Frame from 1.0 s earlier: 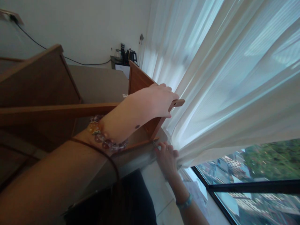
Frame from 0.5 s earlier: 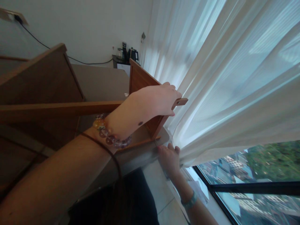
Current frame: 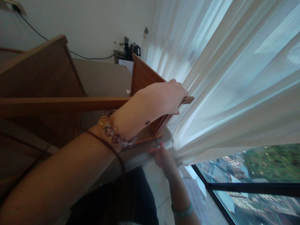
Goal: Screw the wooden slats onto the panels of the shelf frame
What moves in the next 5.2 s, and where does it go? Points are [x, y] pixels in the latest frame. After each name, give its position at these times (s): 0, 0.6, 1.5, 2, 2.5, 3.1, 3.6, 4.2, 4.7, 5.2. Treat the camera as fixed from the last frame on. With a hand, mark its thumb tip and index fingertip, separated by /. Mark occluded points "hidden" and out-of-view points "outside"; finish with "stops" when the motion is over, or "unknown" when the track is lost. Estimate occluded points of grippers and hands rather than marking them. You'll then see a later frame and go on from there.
wooden shelf frame with three panels: [66, 105] [63, 106] [58, 105] stops
right hand: [160, 142]/[148, 152] [160, 145]/[152, 154] [166, 144]/[156, 152] [161, 149]/[160, 149] unknown

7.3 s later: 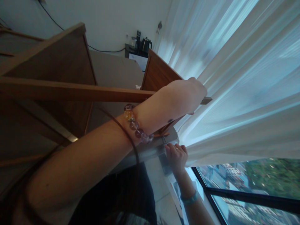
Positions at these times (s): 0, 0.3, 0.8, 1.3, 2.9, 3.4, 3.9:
wooden shelf frame with three panels: [77, 93] [77, 93] [76, 92] [76, 92] [84, 98] [84, 98] [98, 107]
right hand: [167, 145]/[167, 151] [170, 144]/[163, 150] [170, 144]/[167, 151] [175, 147]/[171, 155] unknown

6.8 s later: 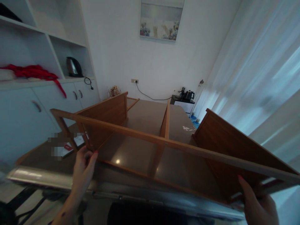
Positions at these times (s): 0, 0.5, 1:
right hand: [237, 177]/[236, 178] [234, 164]/[230, 164] [228, 153]/[226, 154]

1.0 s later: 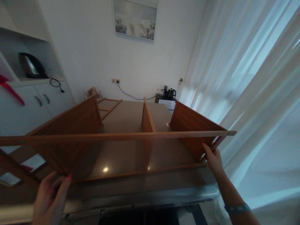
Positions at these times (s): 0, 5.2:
right hand: [203, 143]/[201, 144] [173, 133]/[170, 132]

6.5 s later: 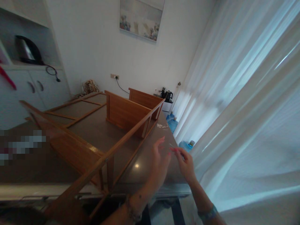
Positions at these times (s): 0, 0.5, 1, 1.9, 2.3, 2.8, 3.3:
small metal hex key: [172, 146] [164, 125] hidden hidden hidden hidden hidden
left hand: [168, 152]/[163, 141] [151, 135]/[143, 128] [144, 152]/[142, 143] [145, 150]/[144, 140] [145, 150]/[144, 140] [145, 150]/[144, 141] [145, 150]/[143, 143]
right hand: [176, 150]/[171, 150] [166, 124]/[165, 126] [162, 121]/[161, 123] stops

